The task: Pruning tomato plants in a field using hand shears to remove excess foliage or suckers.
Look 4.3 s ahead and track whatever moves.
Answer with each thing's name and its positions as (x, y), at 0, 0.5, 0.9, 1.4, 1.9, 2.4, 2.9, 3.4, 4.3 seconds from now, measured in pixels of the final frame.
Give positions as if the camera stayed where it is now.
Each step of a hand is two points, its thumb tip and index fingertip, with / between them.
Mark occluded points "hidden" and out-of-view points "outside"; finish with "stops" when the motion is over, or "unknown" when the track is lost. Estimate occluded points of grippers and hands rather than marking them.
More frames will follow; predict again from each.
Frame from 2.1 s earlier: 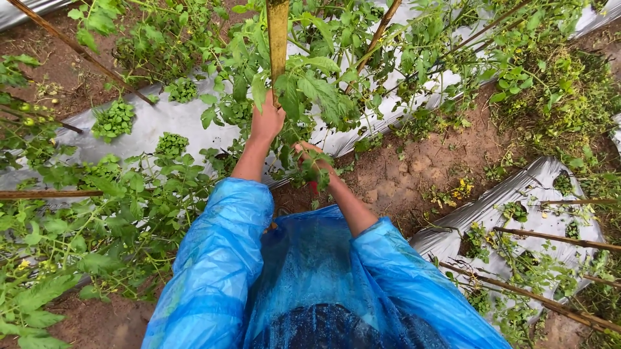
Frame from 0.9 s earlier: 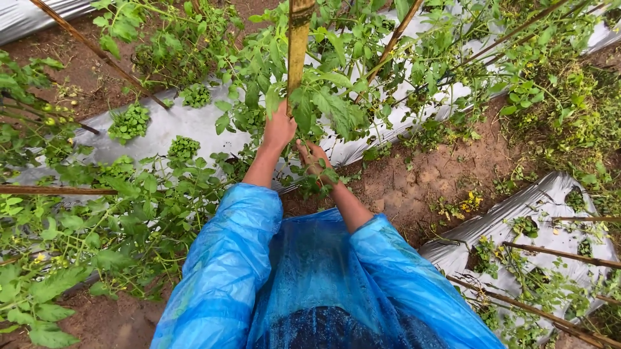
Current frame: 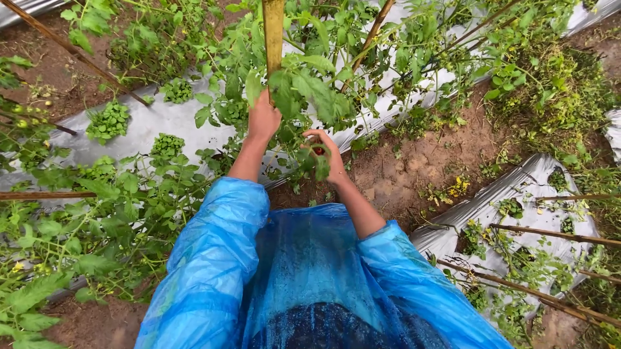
red-handled pruning shears: (318, 150) (323, 171) (343, 179) (347, 184) (357, 184) (353, 179) (348, 175) (347, 174) (343, 172)
left hand: (277, 112)/(271, 90) (295, 150)/(288, 137) (307, 144)/(307, 143) (309, 149)/(308, 145) (296, 149)/(301, 142) (294, 154)/(298, 144) (286, 143)/(298, 144) (285, 144)/(294, 134) (315, 133)/(313, 135)
right hand: (304, 150)/(304, 136) (317, 139)/(318, 154) (316, 143)/(317, 151) (318, 141)/(318, 150) (326, 141)/(334, 162) (314, 153)/(317, 153) (325, 151)/(330, 165) (310, 160)/(320, 162) (322, 176)/(319, 164)

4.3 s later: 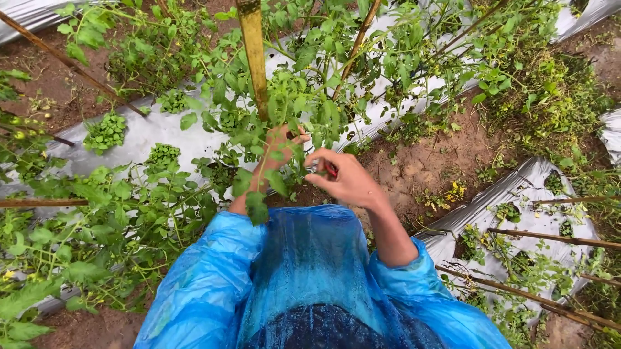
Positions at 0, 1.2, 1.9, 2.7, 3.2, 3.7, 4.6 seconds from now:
red-handled pruning shears: (330, 170) (330, 175) (359, 175) (352, 174) (348, 173) (366, 164) (340, 213)
left hand: (307, 134)/(305, 137) (307, 149)/(303, 129) (292, 136)/(297, 150) (306, 147)/(301, 168) (302, 142)/(295, 161) (251, 129)/(257, 139) (347, 153)/(336, 135)
right hand: (309, 174)/(307, 162) (304, 134)/(303, 137) (330, 138)/(328, 139) (327, 139)/(342, 167) (328, 143)/(339, 169) (352, 126)/(340, 145) (313, 207)/(314, 201)

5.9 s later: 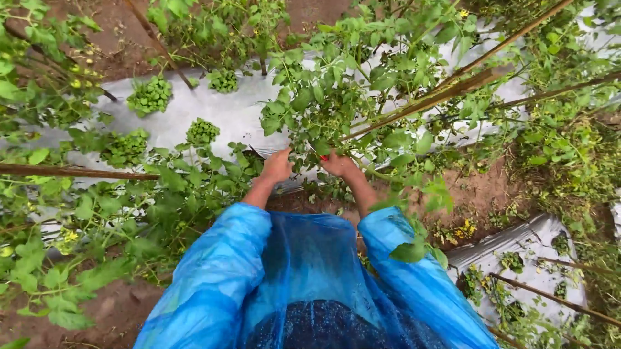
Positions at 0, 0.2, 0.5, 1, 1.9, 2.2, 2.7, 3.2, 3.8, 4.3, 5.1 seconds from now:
red-handled pruning shears: (324, 157) hidden hidden hidden hidden hidden hidden (321, 163) (316, 175) (329, 187) (384, 208)
left hand: (293, 161)/(291, 149) (304, 164)/(300, 160) (300, 165)/(298, 163) (305, 171)/(305, 168) (301, 168)/(300, 166) (303, 172)/(303, 170) (308, 174)/(308, 171) (299, 173)/(296, 168) (304, 171)/(304, 171) (313, 183)/(311, 183) (297, 193)/(293, 177)
right hand: (321, 164)/(332, 165) (333, 167)/(335, 164) (329, 168)/(338, 162) (315, 165)/(326, 163) (330, 165)/(341, 173) (331, 169)/(344, 164) (327, 163)/(341, 161) (318, 166)/(329, 167) (312, 180)/(319, 182) (325, 193)/(331, 197) (335, 238)/(331, 228)

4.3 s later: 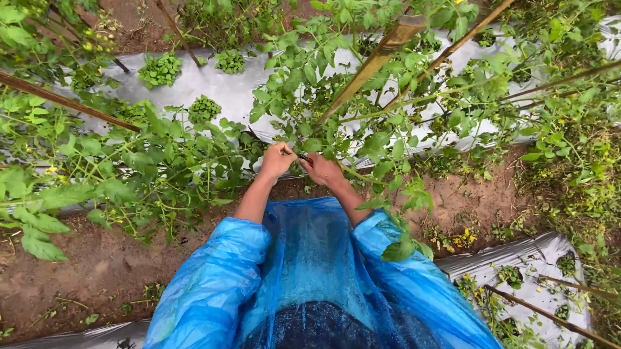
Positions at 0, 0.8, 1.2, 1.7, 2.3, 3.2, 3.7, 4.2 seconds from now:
red-handled pruning shears: (306, 159) (361, 188) (388, 201) (381, 217) (352, 209) (309, 239) (298, 234) (290, 221)
left hand: (294, 156)/(292, 156) (274, 161)/(273, 146) (303, 181)/(305, 171) (268, 194)/(273, 199) (229, 220)/(235, 213) (208, 155)/(214, 168) (209, 178)/(207, 177) (195, 190)/(192, 184)
right hand: (300, 164)/(307, 170) (306, 209)/(304, 200) (381, 181)/(378, 187) (371, 194)/(370, 201) (333, 194)/(337, 201) (299, 211)/(299, 216) (286, 204)/(288, 211) (295, 186)/(282, 187)

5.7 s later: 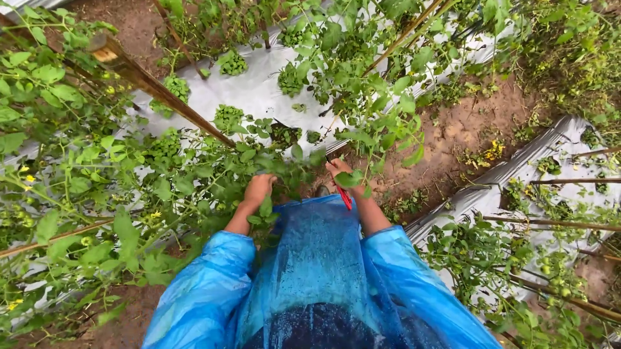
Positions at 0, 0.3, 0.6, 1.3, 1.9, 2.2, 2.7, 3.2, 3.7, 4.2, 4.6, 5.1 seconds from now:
red-handled pruning shears: (342, 192) (341, 188) (334, 182) (324, 172) (315, 165) (318, 168) (323, 174) (301, 184) (300, 182) (342, 187) (339, 184) (326, 182)
left hand: (277, 176)/(277, 180) (273, 167)/(272, 177) (277, 175)/(277, 176) (278, 166)/(278, 168) (279, 178)/(281, 165) (287, 177)/(288, 158) (283, 165)/(282, 163) (282, 155)/(280, 166) (282, 157)/(280, 168) (267, 152)/(268, 161) (276, 166)/(283, 161) (225, 199)/(233, 201)
right hand: (326, 163)/(329, 164) (312, 155)/(315, 161) (301, 149)/(311, 164) (304, 153)/(313, 169) (298, 154)/(310, 168) (299, 155)/(308, 166) (297, 160)/(304, 173) (286, 154)/(287, 172) (285, 154)/(283, 171) (321, 150)/(323, 162) (319, 163)/(322, 160) (309, 156)/(308, 158)

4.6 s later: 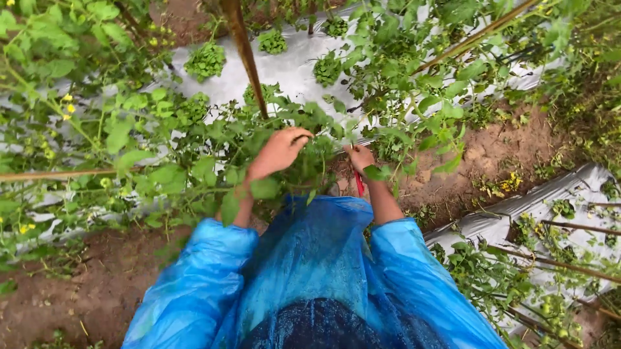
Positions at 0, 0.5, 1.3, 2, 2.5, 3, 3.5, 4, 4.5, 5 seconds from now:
red-handled pruning shears: (358, 177) (350, 171) (360, 181) (327, 200) (325, 197) (341, 192) (326, 185) (322, 184) (321, 185) (328, 185)
left hand: (305, 144)/(313, 140) (251, 165)/(258, 169) (271, 153)/(273, 141) (241, 172)/(244, 170) (259, 175)/(263, 172) (263, 174)/(269, 173) (288, 185)/(276, 173) (270, 177)/(274, 173) (268, 181)/(275, 172) (265, 168)/(269, 165)
right hand: (344, 152)/(346, 150) (338, 142)/(337, 144) (339, 159)/(337, 159) (287, 186)/(289, 184) (279, 168)/(303, 190) (303, 164)/(310, 182) (292, 170)/(301, 184) (293, 170)/(304, 184) (291, 176)/(297, 184) (295, 170)/(304, 185)

